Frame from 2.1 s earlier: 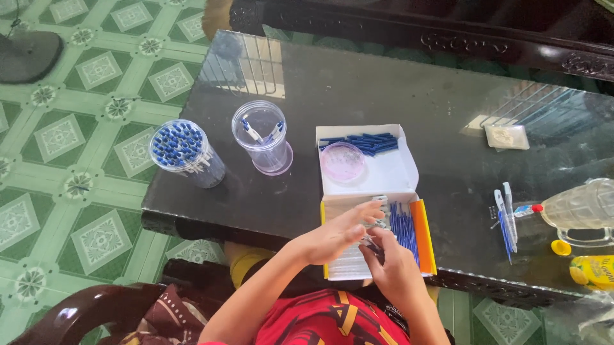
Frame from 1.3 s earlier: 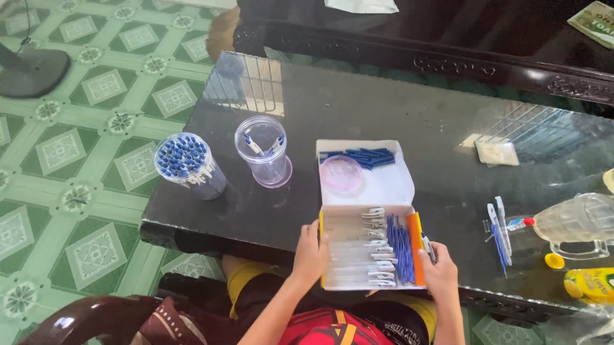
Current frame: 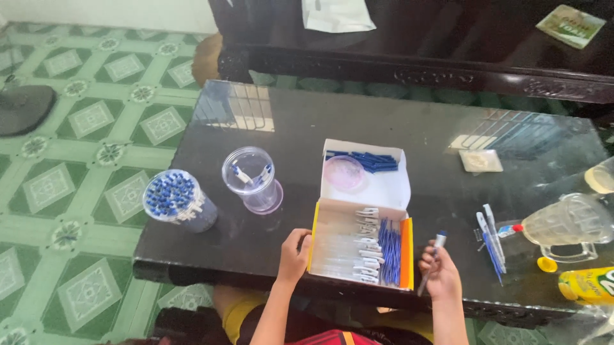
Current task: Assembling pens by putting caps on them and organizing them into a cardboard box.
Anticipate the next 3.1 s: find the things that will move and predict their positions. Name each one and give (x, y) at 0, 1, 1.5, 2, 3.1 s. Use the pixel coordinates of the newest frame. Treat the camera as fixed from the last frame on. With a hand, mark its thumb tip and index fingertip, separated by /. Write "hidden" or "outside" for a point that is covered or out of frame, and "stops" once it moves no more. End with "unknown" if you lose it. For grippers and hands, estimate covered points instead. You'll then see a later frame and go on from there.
assembled pen with blue button: (432, 262) (438, 256) (436, 248) stops
right hand: (436, 244)/(431, 240) (446, 245)/(443, 240) (443, 239)/(438, 234) (442, 236)/(436, 231) (443, 230)/(446, 216)

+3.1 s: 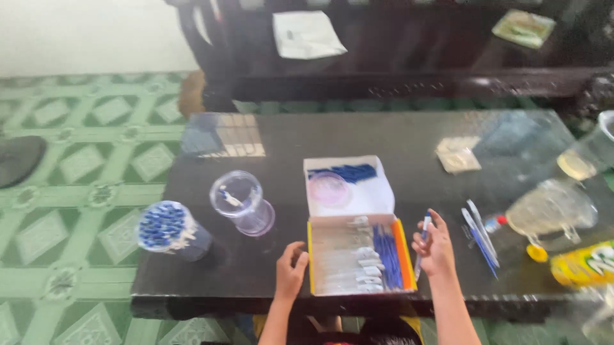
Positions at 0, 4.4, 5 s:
assembled pen with blue button: (423, 241) (256, 186) (256, 186)
left hand: (305, 254)/(305, 244) (273, 255)/(274, 257) (295, 261)/(296, 257)
right hand: (427, 224)/(428, 210) (450, 274)/(475, 292) (415, 268)/(422, 259)

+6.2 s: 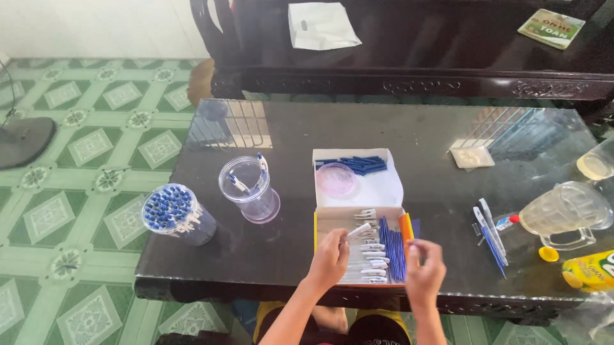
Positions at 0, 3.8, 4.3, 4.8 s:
clear pen barrel with white clip: (352, 235) (341, 182) (351, 177) (393, 228)
left hand: (347, 244)/(350, 236) (337, 185)/(339, 183) (344, 182)/(348, 181) (410, 242)/(417, 241)

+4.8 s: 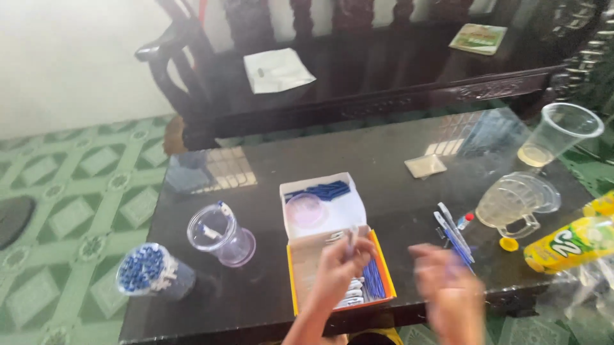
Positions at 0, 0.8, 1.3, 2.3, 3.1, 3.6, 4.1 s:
clear pen barrel with white clip: (350, 245) (340, 276) (345, 277) (356, 276) (344, 297) (348, 293) (341, 289)
blue ink refill: (451, 274) (426, 283) (397, 303) (407, 283) (386, 294) (391, 289) (379, 290)
left hand: (367, 255)/(373, 253) (344, 274)/(347, 266) (337, 274)/(344, 264) (349, 277)/(350, 265) (349, 314)/(358, 297) (356, 311)/(362, 299) (349, 310)/(357, 295)
right hand: (387, 336)/(384, 319) (379, 269)/(383, 266) (363, 275)/(365, 275) (383, 268)/(370, 263) (370, 282)/(353, 271) (375, 282)/(357, 294) (363, 283)/(345, 287)

